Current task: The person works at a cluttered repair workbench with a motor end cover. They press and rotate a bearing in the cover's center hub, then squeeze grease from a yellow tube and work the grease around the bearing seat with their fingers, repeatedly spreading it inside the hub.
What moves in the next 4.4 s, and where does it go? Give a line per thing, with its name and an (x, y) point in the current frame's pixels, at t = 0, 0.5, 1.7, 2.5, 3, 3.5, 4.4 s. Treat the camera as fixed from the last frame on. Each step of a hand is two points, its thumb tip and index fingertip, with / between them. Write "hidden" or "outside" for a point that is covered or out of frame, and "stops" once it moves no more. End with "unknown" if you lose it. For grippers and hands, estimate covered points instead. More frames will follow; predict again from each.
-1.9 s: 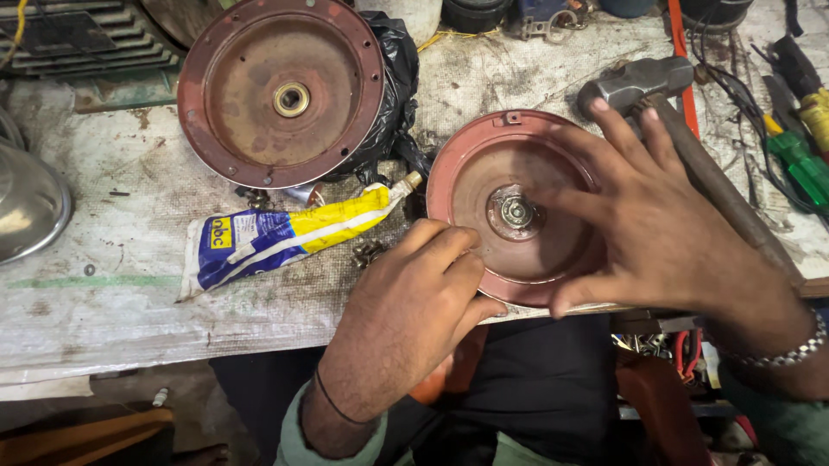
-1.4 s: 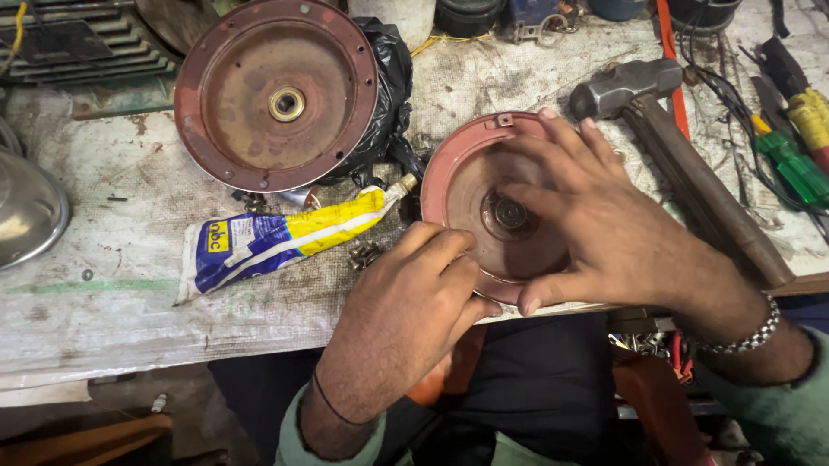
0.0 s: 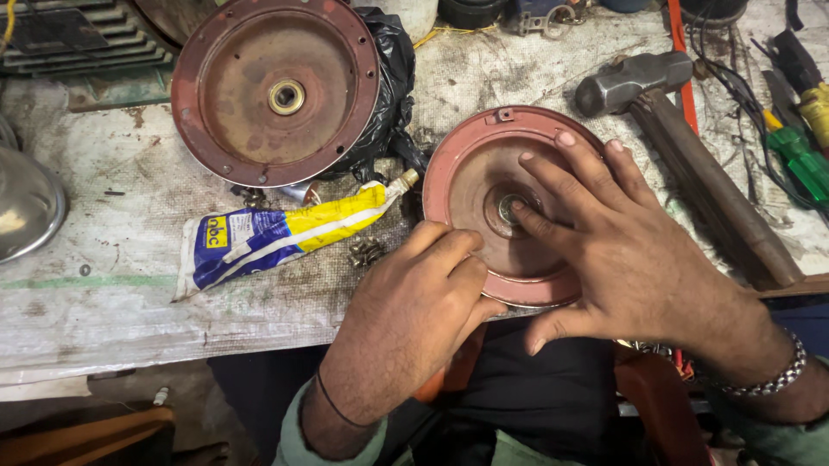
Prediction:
left hand: (500, 318)/(477, 276) (500, 319)/(477, 279) (501, 319)/(481, 287) (505, 319)/(481, 286) (506, 322)/(480, 289) (503, 322)/(480, 278) (508, 333)/(497, 298)
right hand: (533, 355)/(529, 212) (540, 343)/(527, 211) (527, 330)/(526, 211) (549, 343)/(522, 212) (540, 338)/(523, 210) (549, 353)/(534, 203) (531, 362)/(553, 196)

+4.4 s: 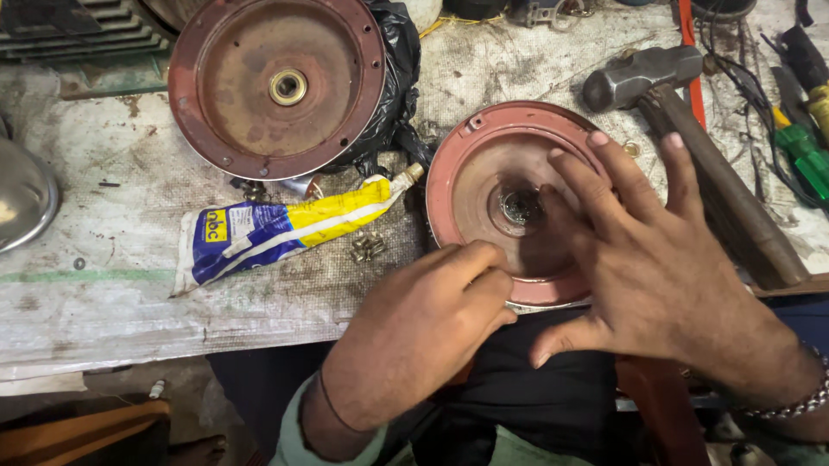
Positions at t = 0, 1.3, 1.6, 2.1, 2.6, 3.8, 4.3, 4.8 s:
left hand: (510, 330)/(500, 294) (496, 311)/(479, 288) (494, 309)/(482, 285) (497, 314)/(482, 289) (500, 318)/(486, 289) (505, 320)/(483, 295) stops
right hand: (533, 359)/(556, 192) (540, 354)/(551, 195) (538, 359)/(539, 200) (535, 343)/(536, 193) (544, 343)/(536, 195) (532, 342)/(534, 191) (534, 344)/(525, 210) (533, 338)/(523, 203)

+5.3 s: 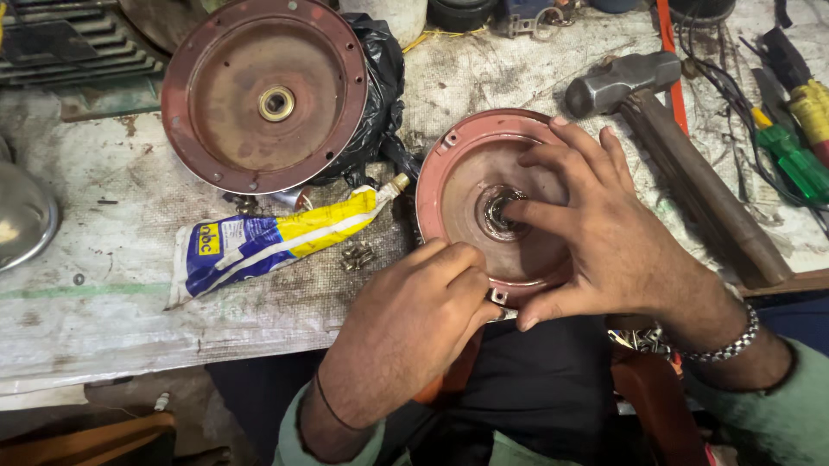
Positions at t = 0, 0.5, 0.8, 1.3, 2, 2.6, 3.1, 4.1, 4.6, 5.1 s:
red motor end cover with mounting tabs: (514, 208) (511, 210) (512, 210) (515, 209) (517, 209) (516, 206) (523, 194) (518, 189) (514, 185) (510, 181)
left hand: (496, 322)/(472, 298) (497, 326)/(475, 300) (494, 326)/(475, 301) (498, 326)/(479, 296) (498, 325)/(479, 297) (488, 310)/(496, 292) (511, 299)/(540, 261) (495, 276)/(523, 247) (498, 267)/(514, 241) (491, 269)/(511, 239)
right hand: (523, 334)/(514, 210) (527, 344)/(505, 211) (543, 347)/(522, 220) (538, 356)/(535, 208) (532, 376)/(524, 228) (611, 321)/(630, 202) (630, 285)/(628, 219) (585, 345)/(621, 216) (722, 391)/(633, 221) (773, 365)/(622, 241)

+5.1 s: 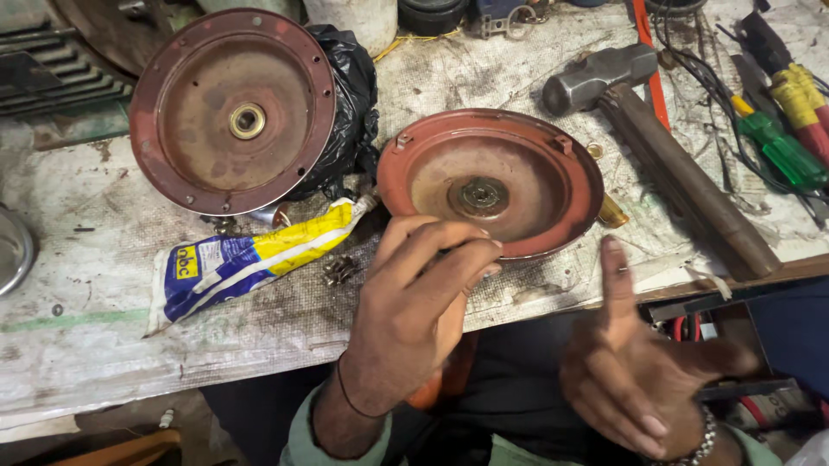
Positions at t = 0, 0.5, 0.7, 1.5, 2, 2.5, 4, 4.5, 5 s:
red motor end cover with mounting tabs: (491, 185) (490, 184) (487, 182) (491, 192) (490, 191) (491, 204) (497, 199) (498, 202) (493, 213)
left hand: (478, 275)/(494, 244) (485, 271)/(497, 242) (478, 269)/(497, 239) (460, 270)/(458, 260) (453, 268)/(453, 261) (463, 296)/(474, 287) (475, 286)/(477, 272) (473, 294)/(481, 281) (488, 327)/(503, 314)
right hand: (767, 357)/(610, 237) (525, 309)/(599, 197) (528, 322)/(599, 217) (719, 273)/(568, 238) (697, 279)/(569, 263) (579, 329)/(581, 244) (534, 386)/(600, 251) (541, 416)/(627, 302) (577, 345)/(522, 217)

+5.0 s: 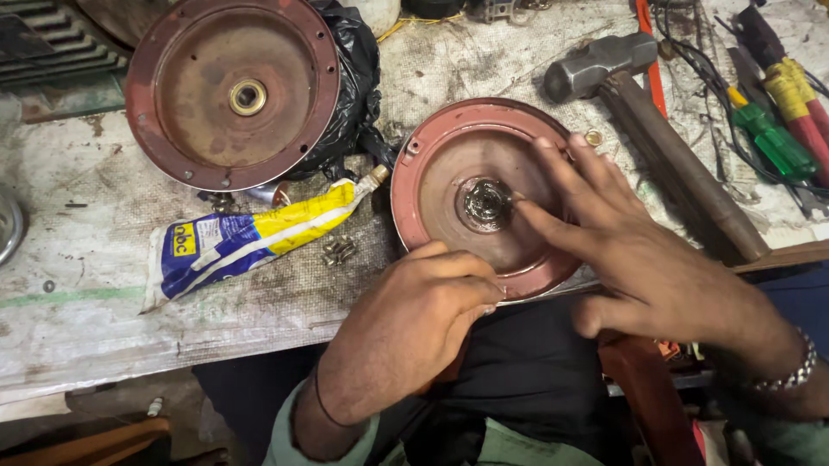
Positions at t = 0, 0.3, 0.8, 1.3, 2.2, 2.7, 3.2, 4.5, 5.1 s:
left hand: (484, 311)/(500, 299) (488, 312)/(504, 300) (491, 311)/(509, 299) (495, 314)/(510, 298) (499, 310)/(506, 298) (496, 312)/(506, 301) (494, 307)/(507, 297) (503, 312)/(511, 298) (501, 313)/(506, 301)
right hand: (571, 329)/(519, 205) (557, 336)/(512, 202) (532, 327)/(521, 205) (517, 331)/(524, 204) (519, 334)/(513, 194) (523, 337)/(513, 189) (508, 326)/(502, 180) (519, 335)/(505, 187) (589, 356)/(528, 201)

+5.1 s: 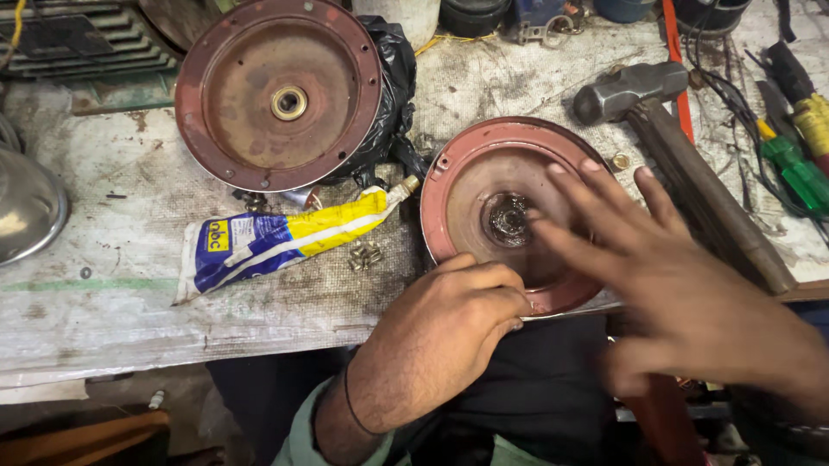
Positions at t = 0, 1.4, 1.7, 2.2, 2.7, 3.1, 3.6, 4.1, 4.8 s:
red motor end cover with mounting tabs: (519, 216) (524, 215) (524, 215) (516, 215) (510, 207) (511, 200) (513, 197) (512, 193) (510, 190)
left hand: (517, 328)/(523, 316) (338, 203)/(304, 155) (352, 199)/(336, 153) (495, 345)/(509, 282) (471, 312)/(516, 273) (486, 295)/(527, 264) (474, 290)/(528, 256) (475, 288)/(521, 246) (480, 278)/(524, 241)
right hand: (606, 377)/(550, 219) (550, 324)/(586, 235) (557, 318)/(585, 220) (606, 343)/(691, 244) (553, 355)/(593, 260) (605, 326)/(610, 247) (582, 355)/(630, 242) (577, 388)/(604, 254) (592, 328)/(618, 234)

